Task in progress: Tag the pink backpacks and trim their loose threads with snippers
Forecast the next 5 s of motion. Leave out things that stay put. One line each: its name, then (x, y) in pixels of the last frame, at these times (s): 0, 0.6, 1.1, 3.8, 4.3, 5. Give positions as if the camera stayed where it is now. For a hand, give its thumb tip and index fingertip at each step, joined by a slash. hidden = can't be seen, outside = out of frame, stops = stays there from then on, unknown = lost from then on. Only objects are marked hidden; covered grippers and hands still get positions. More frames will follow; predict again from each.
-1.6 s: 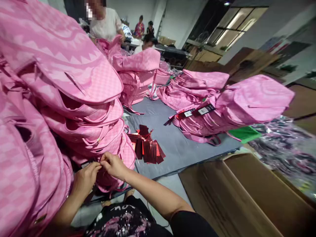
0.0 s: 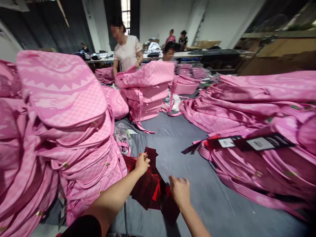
black and red hang tag set: (169, 204) (57, 216) hidden (47, 172) (50, 178) (38, 185)
left hand: (154, 160)/(151, 155) (54, 178)/(65, 171) (47, 172)/(54, 161) unknown
right hand: (174, 182)/(170, 181) (75, 184)/(77, 175) (58, 161)/(55, 160) (51, 155)/(53, 157) (49, 156)/(52, 159) (46, 157)/(46, 159)

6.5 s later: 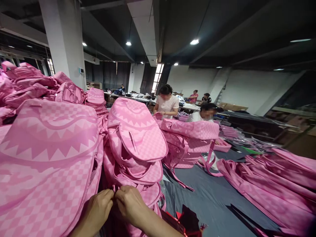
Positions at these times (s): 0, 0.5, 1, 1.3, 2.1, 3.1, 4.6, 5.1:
black and red hang tag set: hidden hidden hidden hidden (111, 213) (100, 232) (94, 206) (94, 206)
black and red hang tag set: hidden hidden hidden hidden hidden hidden (197, 229) (192, 220)
left hand: (107, 199)/(111, 204) (110, 196)/(113, 202) (107, 201)/(114, 202) (109, 199)/(112, 201) (110, 197)/(113, 199) (106, 198)/(112, 197) outside/(187, 221) outside/(192, 225)
right hand: (118, 200)/(119, 203) (117, 200)/(117, 201) (118, 198)/(116, 201) (115, 199)/(114, 196) (117, 195)/(115, 194) (113, 196)/(112, 195) outside unknown

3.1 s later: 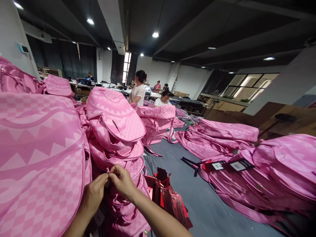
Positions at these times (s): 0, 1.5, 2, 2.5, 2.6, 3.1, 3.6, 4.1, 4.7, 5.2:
black and red hang tag set: (101, 209) (100, 217) stops
black and red hang tag set: hidden (168, 177) (164, 173) (157, 186) (140, 182) hidden hidden hidden hidden (112, 173)
left hand: (104, 179)/(109, 176) (168, 188)/(162, 175) (169, 182)/(165, 176) (152, 168)/(155, 172) (135, 167)/(136, 164) (102, 159)/(106, 150) (103, 163)/(109, 153) (106, 160)/(113, 153) (113, 166)/(113, 155) (109, 160)/(111, 157)
right hand: (110, 175)/(109, 175) (174, 196)/(171, 198) unknown

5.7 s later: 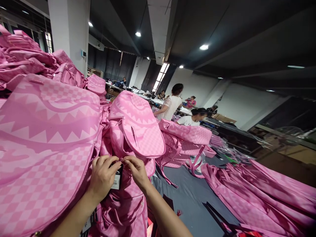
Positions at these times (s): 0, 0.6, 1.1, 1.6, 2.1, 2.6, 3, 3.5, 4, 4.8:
black and red hang tag set: (116, 179) (109, 186) (108, 192) (116, 186) (114, 195) (119, 191) (120, 189) (121, 187) (120, 189) (118, 189)
left hand: (117, 165)/(122, 163) (120, 166)/(122, 168) (121, 168)/(121, 171) (119, 166)/(119, 170) (121, 167)/(121, 171) (121, 169)/(124, 170) (120, 169)/(120, 171) stops
right hand: (124, 161)/(122, 163) (124, 165)/(123, 167) (123, 166)/(122, 169) (125, 169)/(123, 170) (126, 166)/(127, 164) (126, 167)/(126, 165) stops

